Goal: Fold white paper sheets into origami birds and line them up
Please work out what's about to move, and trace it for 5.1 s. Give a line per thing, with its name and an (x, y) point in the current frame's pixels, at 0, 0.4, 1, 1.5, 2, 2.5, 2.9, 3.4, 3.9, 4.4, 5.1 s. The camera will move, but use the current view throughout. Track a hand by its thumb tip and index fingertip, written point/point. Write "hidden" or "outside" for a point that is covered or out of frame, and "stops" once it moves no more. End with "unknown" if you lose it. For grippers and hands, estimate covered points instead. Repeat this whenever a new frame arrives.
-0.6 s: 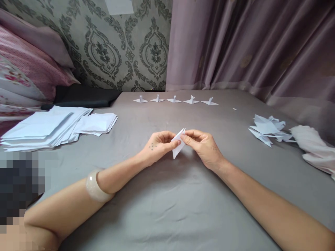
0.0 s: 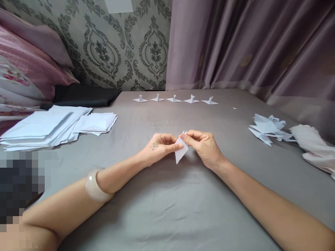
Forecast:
white origami bird: (181, 148) (176, 141) (177, 143) stops
left hand: (184, 146)/(181, 147) (180, 139)/(176, 143) (174, 140)/(175, 139) (167, 145)/(176, 143) (171, 141)/(171, 144) (172, 140)/(169, 143) (173, 141)/(169, 145) (171, 142)/(173, 145) (166, 147)/(172, 149) (165, 147)/(170, 150) (172, 141)/(170, 143)
right hand: (181, 136)/(181, 142) (179, 137)/(176, 140) (181, 140)/(180, 140) (183, 145)/(177, 145) (181, 143)/(179, 147) (180, 141)/(180, 146) (180, 142)/(181, 146) (179, 141)/(176, 142) (185, 147)/(175, 145) (189, 147)/(177, 147) (188, 144)/(179, 146)

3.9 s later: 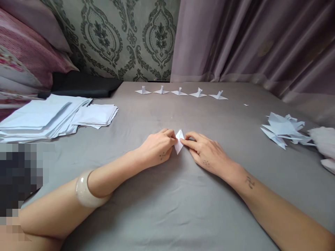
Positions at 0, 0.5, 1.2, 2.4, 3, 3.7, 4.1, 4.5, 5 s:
white origami bird: (179, 142) (179, 142) (179, 141) (182, 130) (183, 137) (179, 140) stops
left hand: (169, 145)/(175, 148) (169, 144)/(173, 148) (176, 139)/(174, 141) (187, 138)/(185, 131) (179, 137)/(179, 139) (176, 141)/(175, 146) (176, 141)/(173, 144) (177, 141)/(173, 144) (177, 143)/(170, 146)
right hand: (190, 146)/(178, 143) (194, 146)/(181, 146) (193, 143)/(183, 145) (189, 133)/(192, 133) (191, 136)/(185, 138) (185, 143)/(184, 148) (183, 141)/(185, 146) stops

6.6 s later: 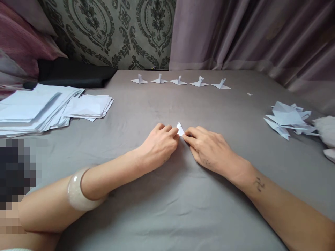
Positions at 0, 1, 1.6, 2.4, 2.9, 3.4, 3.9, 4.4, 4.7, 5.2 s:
white origami bird: (180, 130) (178, 136) (180, 137) (179, 136) (179, 136) (180, 136) (179, 137) stops
left hand: (171, 144)/(174, 143) (170, 136)/(175, 132) (177, 137)/(180, 137) (177, 134)/(176, 136) (171, 137)/(176, 133) (182, 133)/(179, 132) (181, 134)/(181, 134) (182, 132)/(182, 134) stops
right hand: (191, 142)/(184, 142) (190, 142)/(180, 142) (191, 143)/(183, 144) (186, 135)/(184, 138) (193, 139)/(185, 134) (191, 135)/(187, 130) (184, 132)/(183, 134) (183, 131)/(183, 133) (182, 131)/(186, 132) (184, 132)/(187, 132)

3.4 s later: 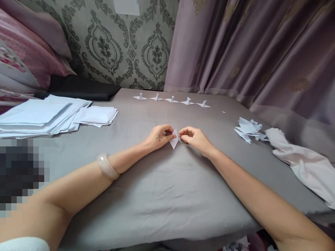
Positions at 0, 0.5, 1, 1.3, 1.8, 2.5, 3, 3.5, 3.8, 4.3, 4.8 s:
left hand: (176, 136)/(174, 136) (175, 137)/(175, 138) (176, 136)/(176, 138) (176, 136)/(176, 137) (177, 136)/(177, 138) (177, 135)/(176, 137) (169, 134)/(170, 130) (165, 132)/(167, 133) (170, 139)/(167, 144) (172, 137)/(171, 137) (172, 137)/(172, 138)
right hand: (183, 138)/(179, 135) (178, 135)/(177, 138) (177, 135)/(177, 136) (176, 135)/(179, 135) (177, 136)/(180, 136) (179, 136)/(182, 135) (180, 136)/(184, 136) (180, 137)/(183, 139) (182, 135)/(182, 133) (177, 137)/(174, 137) (177, 137)/(174, 137)

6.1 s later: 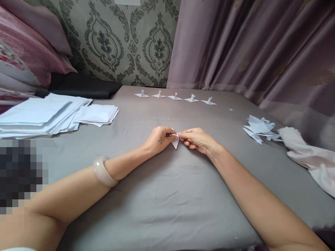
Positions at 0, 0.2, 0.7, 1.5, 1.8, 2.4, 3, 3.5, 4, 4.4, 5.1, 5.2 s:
white origami bird: (175, 141) (175, 141) (177, 139) (167, 129) (167, 127) (165, 126) (163, 125) (199, 114) (212, 110) (221, 107) stops
left hand: (176, 137)/(177, 138) (177, 136)/(178, 138) (177, 136)/(180, 138) (166, 125)/(166, 126) (163, 128)/(164, 118) (155, 127)/(163, 118) (154, 127)/(161, 120) (158, 128)/(161, 122) (160, 125)/(161, 122) stops
right hand: (176, 135)/(181, 138) (177, 136)/(182, 139) (179, 136)/(184, 137) (183, 133)/(184, 137) (183, 134)/(183, 138) (171, 132)/(168, 131) (165, 128)/(167, 127) (203, 115)/(201, 117) unknown

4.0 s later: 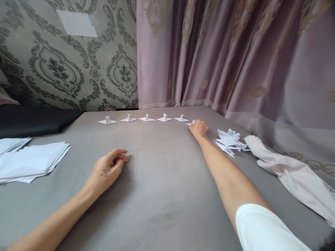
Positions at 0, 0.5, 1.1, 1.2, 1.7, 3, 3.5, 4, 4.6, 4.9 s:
white origami bird: (183, 128) (192, 123) stops
small white paper square: (30, 160) (30, 160) (30, 160) (30, 160) (30, 160) (30, 160) (41, 153) outside (136, 164) (137, 166)
left hand: (122, 160)/(127, 153) (124, 160)/(127, 154) (124, 159)/(127, 154) (124, 159)/(127, 154) (123, 161)/(127, 153) (40, 162)/(52, 153) (60, 157)/(39, 155) outside (132, 157)/(129, 160) (121, 156)/(123, 165)

